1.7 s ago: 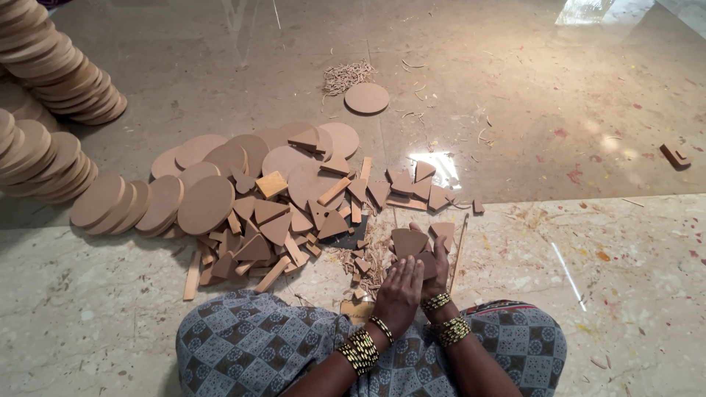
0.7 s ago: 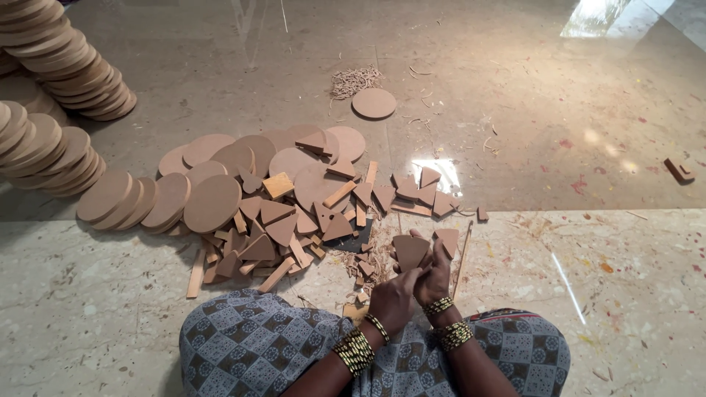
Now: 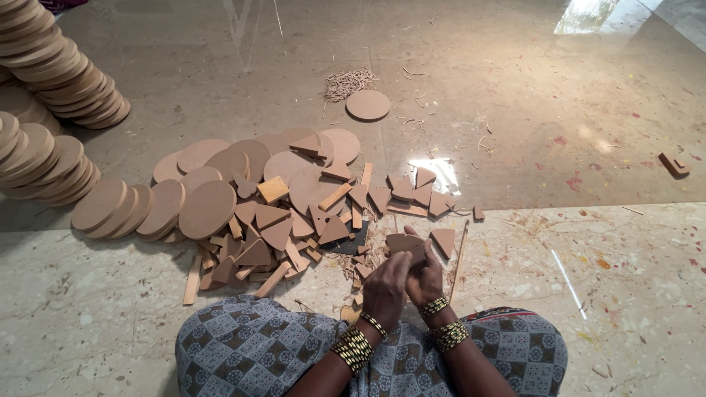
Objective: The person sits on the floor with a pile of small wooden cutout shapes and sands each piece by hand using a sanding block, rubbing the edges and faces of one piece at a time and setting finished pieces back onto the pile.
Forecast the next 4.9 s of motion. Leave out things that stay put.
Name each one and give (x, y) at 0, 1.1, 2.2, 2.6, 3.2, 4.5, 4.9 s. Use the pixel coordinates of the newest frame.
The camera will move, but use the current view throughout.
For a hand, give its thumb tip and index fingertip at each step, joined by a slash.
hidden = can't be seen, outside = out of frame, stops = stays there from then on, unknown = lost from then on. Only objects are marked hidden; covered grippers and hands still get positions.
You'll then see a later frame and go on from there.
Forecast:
triangular wooden cutout: (405, 246) hidden (361, 253) (362, 250) (371, 258) stops
dark sanding block: hidden (394, 261) (406, 253) (404, 252) (399, 251) (378, 257) (375, 253)
left hand: (402, 271)/(405, 251) (384, 253)/(391, 247) (329, 227)/(367, 221) (331, 231)/(371, 228) (347, 232)/(380, 231) stops
right hand: (433, 237)/(407, 225) (405, 245)/(396, 238) (418, 242)/(411, 233) (378, 272)/(373, 257) (402, 245)/(403, 233) (383, 264)/(374, 245) (386, 261)/(375, 241)

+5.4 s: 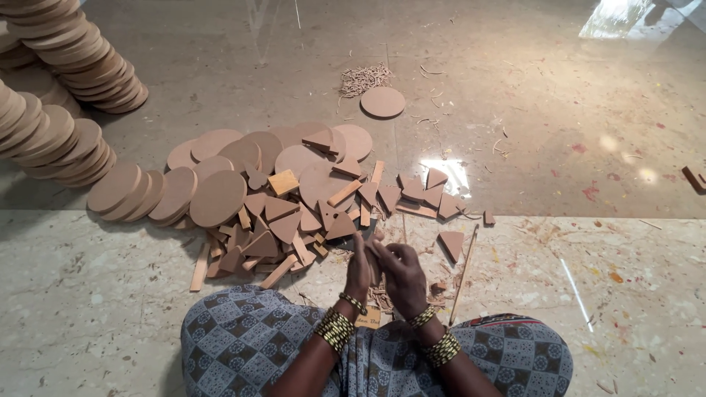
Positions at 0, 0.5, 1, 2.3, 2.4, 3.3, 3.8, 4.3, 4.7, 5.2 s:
triangular wooden cutout: (373, 262) (366, 246) (365, 241) (360, 251) (342, 237) (349, 228) (351, 249) (347, 247) (353, 251) (356, 254)
dark sanding block: (377, 254) hidden hidden hidden hidden (386, 228) (378, 237) (370, 232) (369, 233) (383, 234)
left hand: (352, 226)/(383, 227) (337, 217)/(374, 215) (337, 214)/(373, 210) (330, 224)/(370, 224) (304, 212)/(352, 207) (359, 250)/(344, 209) (355, 255)/(355, 222) (358, 247)/(353, 233) (364, 250)/(361, 235) (364, 255)/(363, 237)
right hand: (384, 259)/(376, 242) (374, 267)/(365, 251) (375, 270)/(364, 254) (368, 258)/(364, 236) (359, 272)/(343, 254) (395, 223)/(392, 215) (376, 233)/(383, 216) (366, 228)/(380, 205) (372, 236)/(383, 213) (381, 231)/(394, 211)

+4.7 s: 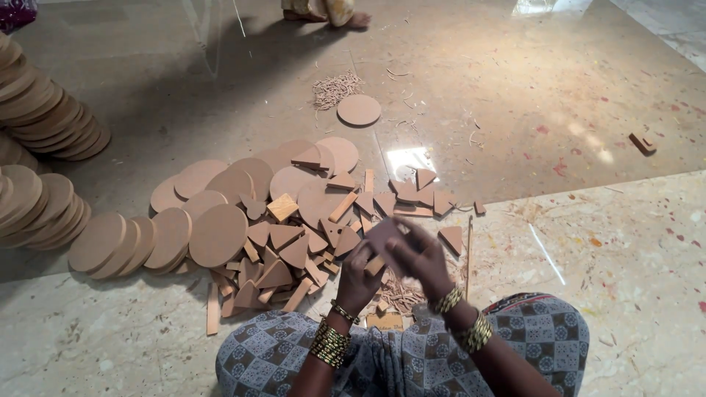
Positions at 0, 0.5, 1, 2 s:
triangular wooden cutout: (376, 264) (382, 266) (371, 254) (350, 243)
dark sanding block: (389, 244) (403, 243) (414, 238) hidden
left hand: (387, 260)/(380, 247) (389, 266)/(385, 248) (386, 256)/(393, 244) (337, 253)/(345, 244)
right hand: (394, 246)/(398, 222) (402, 240)/(408, 218) (416, 233)/(424, 209) (339, 250)/(335, 237)

